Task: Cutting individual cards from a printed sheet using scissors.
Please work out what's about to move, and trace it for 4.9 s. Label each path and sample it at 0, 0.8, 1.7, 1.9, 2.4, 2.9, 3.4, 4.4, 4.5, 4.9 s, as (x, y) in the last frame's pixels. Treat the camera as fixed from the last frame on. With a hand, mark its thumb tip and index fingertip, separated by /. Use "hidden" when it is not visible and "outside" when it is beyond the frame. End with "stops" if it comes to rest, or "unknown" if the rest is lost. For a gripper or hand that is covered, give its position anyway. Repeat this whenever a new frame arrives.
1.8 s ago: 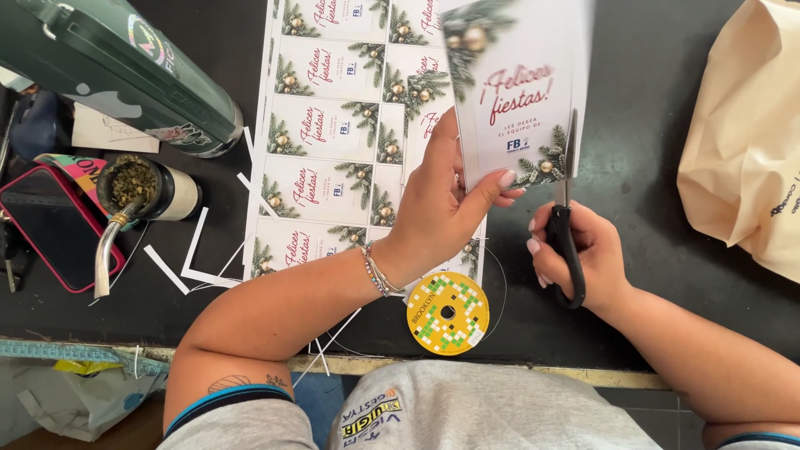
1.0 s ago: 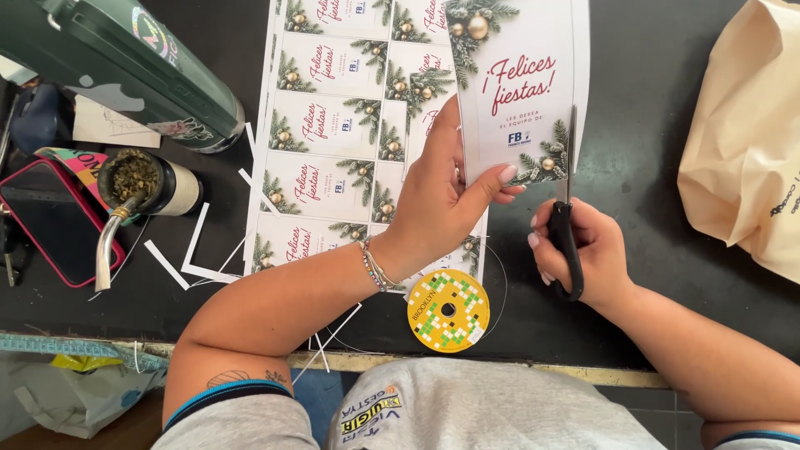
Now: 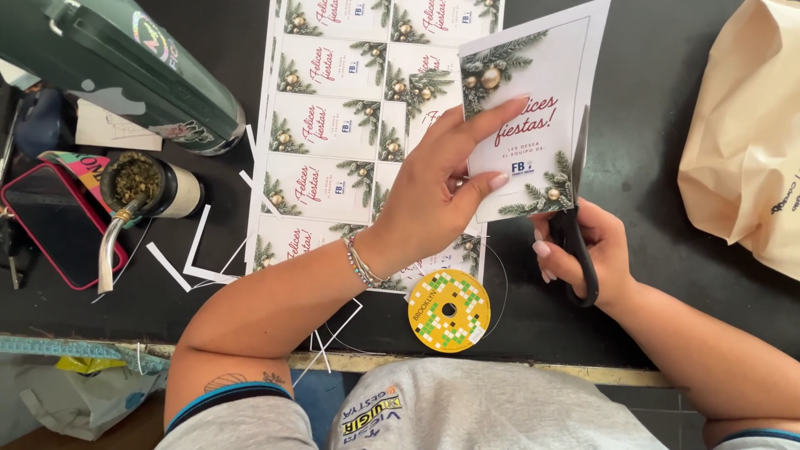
Felices fiestas greeting card: (528, 119) (527, 120) (529, 120) (528, 120) (528, 122) (549, 158) (547, 157) (551, 164) (558, 178) (557, 184)
black-handled scissors: (571, 207) (568, 207) (568, 206) (568, 207) (569, 206) (591, 197) (592, 195) (595, 195) (603, 195) (603, 196)
left hand: (495, 176)/(517, 107) (494, 175)/(517, 110) (497, 177)/(519, 112) (497, 176)/(517, 106) (498, 180)/(516, 106) (515, 206)/(546, 142) (514, 208)/(543, 140) (517, 215)/(545, 145) (520, 227)/(552, 160) (523, 231)/(555, 164)
right hand: (536, 242)/(538, 225) (536, 238)/(538, 227) (535, 237)/(539, 230) (535, 236)/(539, 231) (532, 236)/(548, 239) (546, 238)/(566, 233) (544, 239)/(564, 233) (542, 246)/(561, 225) (554, 240)/(560, 196) (552, 233)/(558, 202)

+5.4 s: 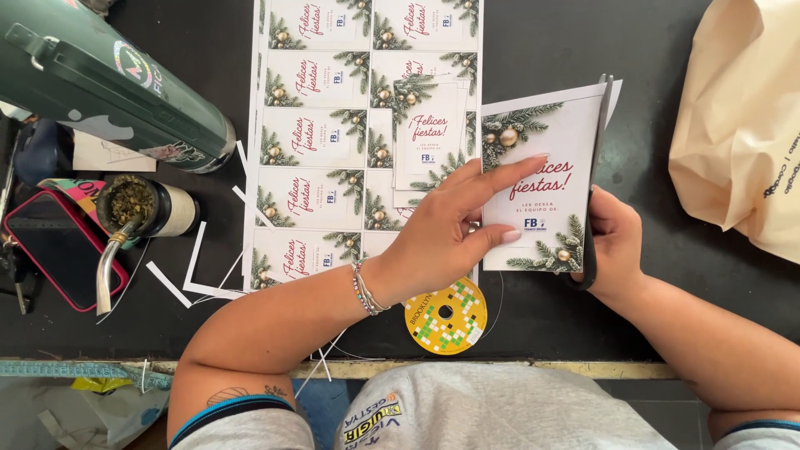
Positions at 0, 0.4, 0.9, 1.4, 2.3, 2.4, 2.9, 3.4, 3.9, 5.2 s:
Felices fiestas greeting card: (541, 179) (542, 177) (488, 102) (447, 134) (443, 152) (447, 156) (453, 160) stops
black-handled scissors: (591, 188) (592, 183) (579, 180) (553, 192) (558, 194) (559, 195) (562, 194) (562, 197) (563, 198) (557, 194)
left hand: (511, 231)/(540, 164) (508, 224)/(532, 163) (435, 117)/(446, 91) (385, 122)/(421, 122) (398, 148)/(427, 133) (402, 152)/(429, 139) (407, 158)/(433, 144) (404, 160)/(432, 142) (403, 164)/(431, 147) (399, 164)/(431, 147)
right hand: (542, 230)/(548, 200) (540, 232)/(551, 197) (545, 216)/(549, 210) (533, 236)/(521, 212) (536, 232)/(526, 214) (536, 235)/(524, 215) (538, 236)/(528, 211) (538, 238)/(528, 213) stops

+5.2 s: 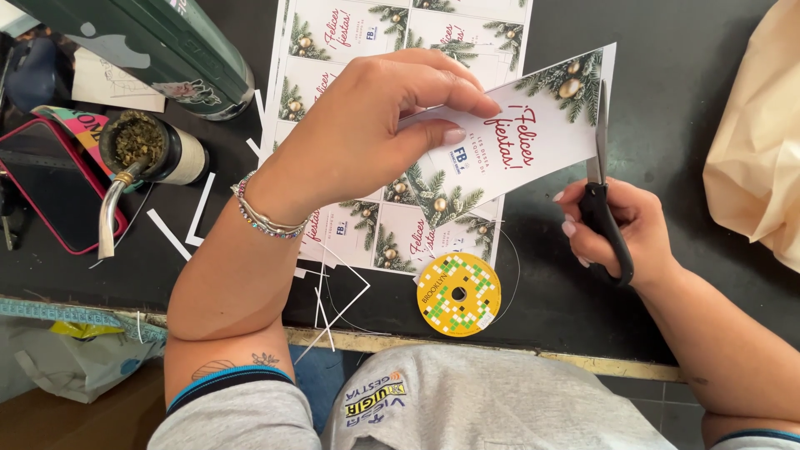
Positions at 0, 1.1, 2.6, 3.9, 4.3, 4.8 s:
Felices fiestas greeting card: (508, 136) (509, 138) (460, 214) stops
black-handled scissors: (598, 185) (598, 185) (564, 217) (563, 217) (563, 217) (595, 181)
left hand: (452, 130)/(493, 115) (452, 133)/(494, 117) (507, 163)/(487, 169) (506, 165)/(480, 170) (505, 168)/(482, 170) (509, 165)/(489, 166)
right hand: (567, 222)/(561, 206) (566, 222)/(564, 212) (540, 247)/(555, 252) (539, 248)/(557, 253) (538, 248)/(558, 253) (559, 221)/(564, 208)

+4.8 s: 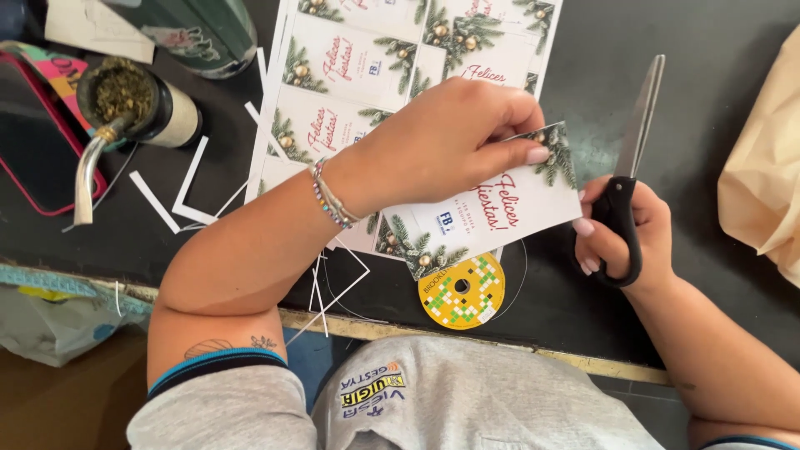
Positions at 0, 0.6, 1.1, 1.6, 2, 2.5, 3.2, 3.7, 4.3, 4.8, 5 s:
Felices fiestas greeting card: (482, 204) (493, 208) (492, 205) (489, 205) (489, 205) (491, 206) (498, 218) (508, 237) (503, 233) (498, 227) (497, 228)
black-handled scissors: (622, 179) (587, 222) (584, 224) (582, 222) (581, 221) (577, 222) (615, 205) (581, 236) (585, 234) stops
left hand: (543, 154)/(520, 154) (550, 154)/(527, 166) (550, 151)/(524, 166) (548, 153)/(525, 164) (549, 153)/(524, 164) (551, 157)/(530, 168) (559, 173)/(532, 183) (567, 180)/(555, 185) (568, 174)/(550, 188) (559, 163)/(538, 179) (557, 164)/(538, 179)
right hand: (578, 218)/(585, 205) (561, 274)/(561, 237) (554, 259)/(554, 238) (555, 253)/(554, 242) (555, 250)/(555, 243) (556, 248)/(559, 244) (582, 263)/(584, 220) (553, 260)/(556, 241) (556, 260)/(566, 250) (558, 258)/(570, 253) (558, 254)/(571, 255)

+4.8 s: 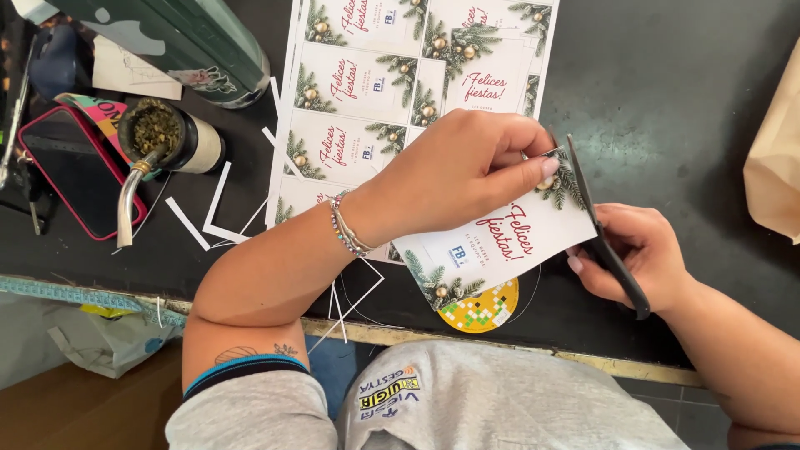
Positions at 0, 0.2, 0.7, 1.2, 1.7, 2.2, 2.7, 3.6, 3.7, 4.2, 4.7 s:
Felices fiestas greeting card: (496, 231) (496, 232) (495, 233) (495, 232) (499, 233) (512, 231) (573, 185) (534, 198) (539, 192) (559, 131) (561, 100)
black-handled scissors: (596, 229) (594, 227) (593, 226) (592, 224) (658, 180) (638, 181) (717, 147) (646, 153) (657, 149) (676, 144) (629, 138)
left hand: (551, 166)/(534, 182) (549, 166)/(533, 182) (551, 167)/(533, 178) (550, 168)/(537, 177) (552, 168)/(536, 184) (571, 178)/(584, 175) (537, 186)/(576, 123) (542, 175)/(550, 150) (541, 175)/(556, 132) (577, 180)/(566, 158) (554, 162)/(521, 70)
right hand: (569, 258)/(580, 253) (569, 254)/(582, 255) (569, 254)/(580, 255) (569, 252)/(581, 253) (603, 215)/(614, 214) (585, 237)/(601, 215) (633, 182)/(662, 178) (587, 204)/(606, 180) (591, 200)/(612, 177) (603, 178)/(630, 168) (574, 178)/(595, 168)

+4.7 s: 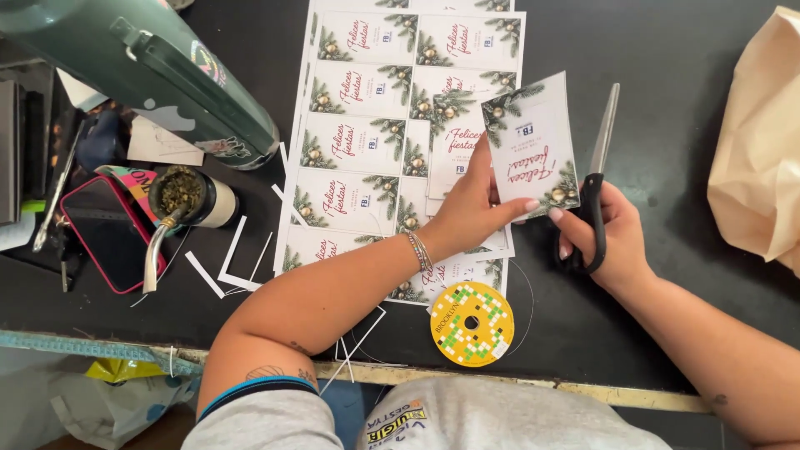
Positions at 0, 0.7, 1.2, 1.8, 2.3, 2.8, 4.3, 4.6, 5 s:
Felices fiestas greeting card: (530, 148) (479, 112) (522, 119) (498, 112) (508, 128) stops
black-handled scissors: (594, 176) (566, 190) (585, 195) (582, 235) stops
left hand: (529, 200)/(493, 126) (501, 159)/(469, 117) (527, 183)/(458, 81) (527, 182)/(533, 135) (534, 196)/(541, 153) (534, 198)/(543, 157) stops
right hand: (552, 214)/(569, 204) (553, 233)/(556, 215) (563, 241)/(560, 218) (560, 281)/(558, 249) (564, 286)/(558, 251) (562, 284)/(557, 252) (560, 268)/(567, 263) stops

